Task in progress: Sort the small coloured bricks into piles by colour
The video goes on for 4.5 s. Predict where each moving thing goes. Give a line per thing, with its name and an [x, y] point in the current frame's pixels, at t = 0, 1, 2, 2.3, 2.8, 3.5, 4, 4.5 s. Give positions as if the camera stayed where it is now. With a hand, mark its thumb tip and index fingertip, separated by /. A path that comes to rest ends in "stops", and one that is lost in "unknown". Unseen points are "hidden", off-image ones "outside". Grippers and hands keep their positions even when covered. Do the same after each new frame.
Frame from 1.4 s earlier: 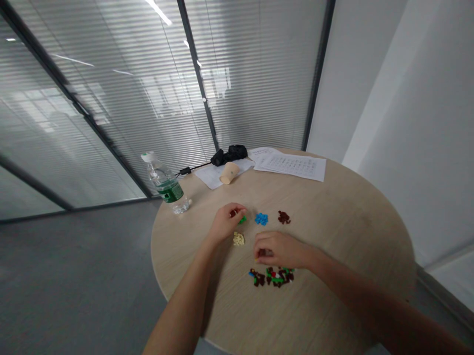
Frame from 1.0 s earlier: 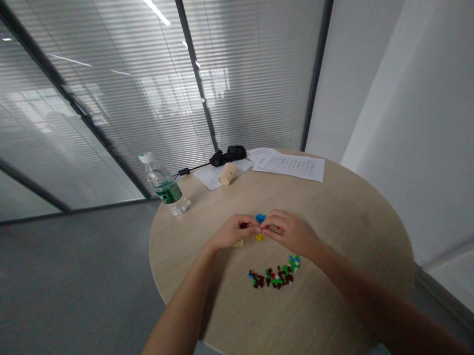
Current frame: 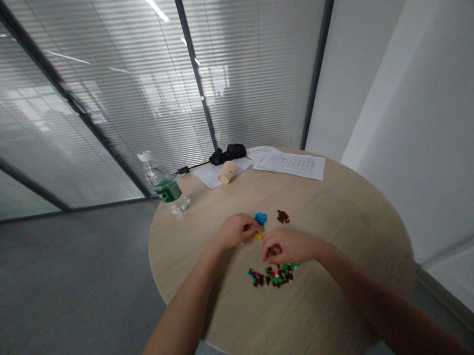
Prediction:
small green brick: [265, 260] [273, 223] [262, 221] [239, 214] hidden hidden hidden hidden
small brown brick: hidden hidden hidden hidden [269, 267] [285, 214] [283, 216] hidden
left hand: [256, 230]/[259, 232] [241, 213]/[244, 212] [263, 222]/[264, 225] [237, 214]/[238, 214] [231, 212]/[232, 213] [232, 212]/[235, 209] [255, 255]/[259, 257] [242, 220]/[246, 218]
right hand: [269, 261]/[264, 265] [275, 224]/[274, 228] [265, 223]/[264, 225] [270, 238]/[267, 239] [272, 270]/[265, 270] [287, 215]/[286, 216] [286, 218]/[285, 220] [279, 264]/[273, 268]

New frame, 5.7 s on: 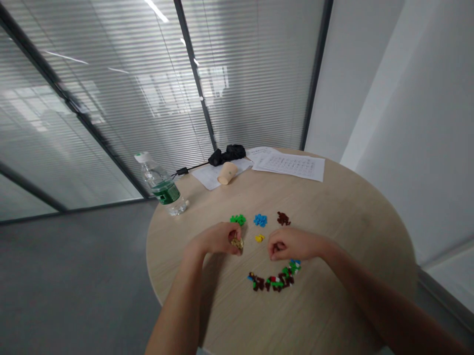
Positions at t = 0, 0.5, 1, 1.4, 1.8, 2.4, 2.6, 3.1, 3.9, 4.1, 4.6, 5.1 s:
small brown brick: [271, 258] [275, 232] [285, 216] hidden hidden hidden hidden hidden hidden hidden hidden hidden
small brown brick: hidden hidden hidden hidden hidden [253, 277] [253, 277] [279, 213] hidden hidden hidden hidden
left hand: [238, 254]/[237, 244] [238, 252]/[236, 244] [241, 232]/[243, 234] [241, 233]/[242, 236] [245, 229]/[249, 231] [248, 229]/[251, 231] [250, 229]/[252, 231] [252, 228]/[255, 230] [256, 242]/[261, 242] [260, 262]/[265, 262] [259, 281]/[267, 280] [262, 285]/[267, 281]
right hand: [275, 259]/[272, 262] [278, 232]/[276, 234] [288, 218]/[286, 220] [288, 214]/[286, 216] [273, 247]/[269, 249] [257, 277]/[252, 283] [256, 276]/[253, 281] [281, 213]/[279, 215] [285, 215]/[285, 218] [284, 212]/[284, 215] [269, 237]/[267, 240] [273, 232]/[271, 233]

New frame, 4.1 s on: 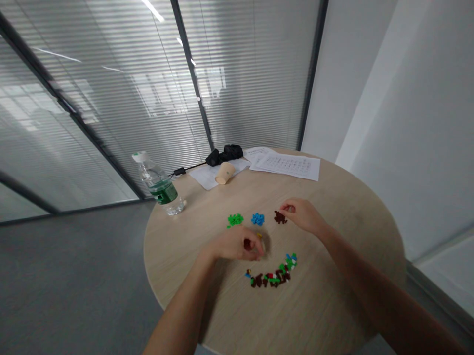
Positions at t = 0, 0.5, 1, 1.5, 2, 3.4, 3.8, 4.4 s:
small brown brick: hidden hidden [262, 275] [262, 268] [264, 234] [281, 213] hidden hidden
left hand: [258, 260]/[262, 260] [256, 279]/[264, 277] [259, 282]/[264, 278] [258, 269]/[262, 273] [259, 242]/[261, 243] [273, 273]/[274, 271] [277, 275]/[279, 273] [271, 268]/[271, 268]
right hand: [281, 211]/[281, 214] [266, 236]/[264, 239] [270, 230]/[268, 232] [269, 228]/[267, 230] [265, 240]/[263, 243] [282, 214]/[283, 215] stops

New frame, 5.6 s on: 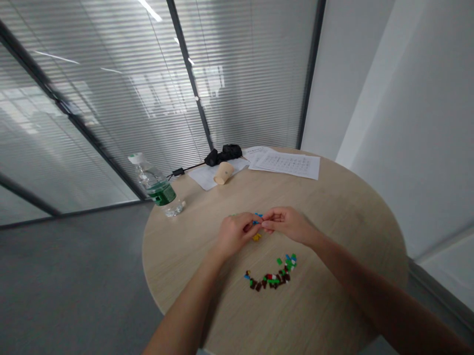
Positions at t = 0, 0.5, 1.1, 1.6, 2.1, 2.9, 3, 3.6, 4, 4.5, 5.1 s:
small brown brick: [262, 222] [281, 209] hidden hidden hidden hidden hidden hidden hidden hidden hidden
small green brick: [279, 261] [279, 261] [279, 261] [280, 260] [233, 219] hidden hidden hidden hidden hidden hidden
small blue brick: [288, 257] [288, 257] [288, 257] [288, 257] [288, 257] [286, 256] [286, 256] [267, 221] [261, 218] hidden hidden
left hand: [260, 225]/[262, 224] [267, 238]/[270, 237] [273, 259]/[280, 256] [277, 260]/[280, 261] [230, 219]/[232, 220] [246, 221]/[245, 217] [246, 220]/[244, 218] [240, 219]/[241, 218] [240, 226]/[244, 229] [236, 233]/[242, 239] [228, 224]/[234, 227]
right hand: [260, 227]/[260, 224] [281, 209]/[279, 210] [279, 212]/[278, 212] [277, 209]/[275, 210] [278, 250]/[275, 253] [287, 257]/[290, 256] [288, 257]/[290, 257] [267, 221]/[269, 225] [261, 219]/[263, 222] [266, 218]/[266, 218] [289, 248]/[285, 249]

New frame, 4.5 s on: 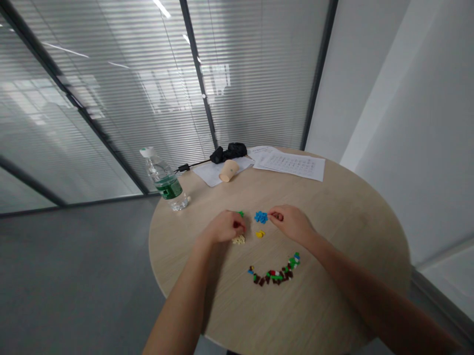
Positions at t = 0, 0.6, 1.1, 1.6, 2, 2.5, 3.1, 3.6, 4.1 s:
small blue brick: [297, 256] [297, 256] [297, 256] [290, 256] [287, 255] [277, 236] [265, 217] [257, 215] hidden
left hand: [239, 230]/[245, 236] [231, 220]/[236, 223] [243, 225]/[243, 210] [246, 219]/[246, 213] [243, 216]/[244, 215] [255, 216]/[256, 218] [262, 222]/[263, 224] [255, 216]/[255, 217] [254, 216]/[254, 216]
right hand: [269, 216]/[269, 217] [291, 247]/[287, 248] [304, 255]/[290, 256] [297, 255]/[286, 260] [293, 257]/[286, 258] [278, 236]/[276, 238] [269, 220]/[265, 220] [294, 251]/[289, 250] [298, 254]/[292, 254]

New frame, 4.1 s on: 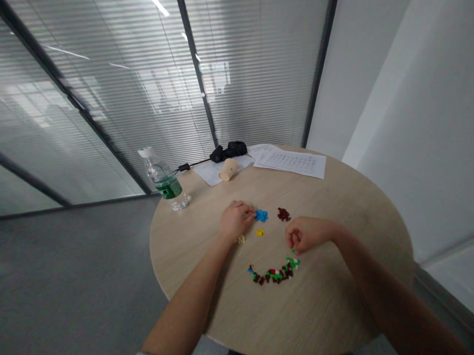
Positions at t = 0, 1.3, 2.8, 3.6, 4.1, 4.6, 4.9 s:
small green brick: [293, 250] [233, 212] hidden hidden hidden hidden hidden
small green brick: hidden [275, 277] [275, 277] [273, 274] [265, 252] [262, 221] [261, 221]
left hand: [254, 215]/[254, 214] [232, 209]/[233, 211] [245, 212]/[245, 212] [244, 210]/[246, 209] [245, 205]/[246, 207] [263, 225]/[263, 228] [261, 222]/[260, 225]
right hand: [299, 253]/[293, 252] [272, 219]/[267, 220] [269, 265]/[266, 268] [277, 277]/[273, 275] [265, 254]/[266, 254] [265, 221]/[264, 223] [263, 222]/[262, 223]

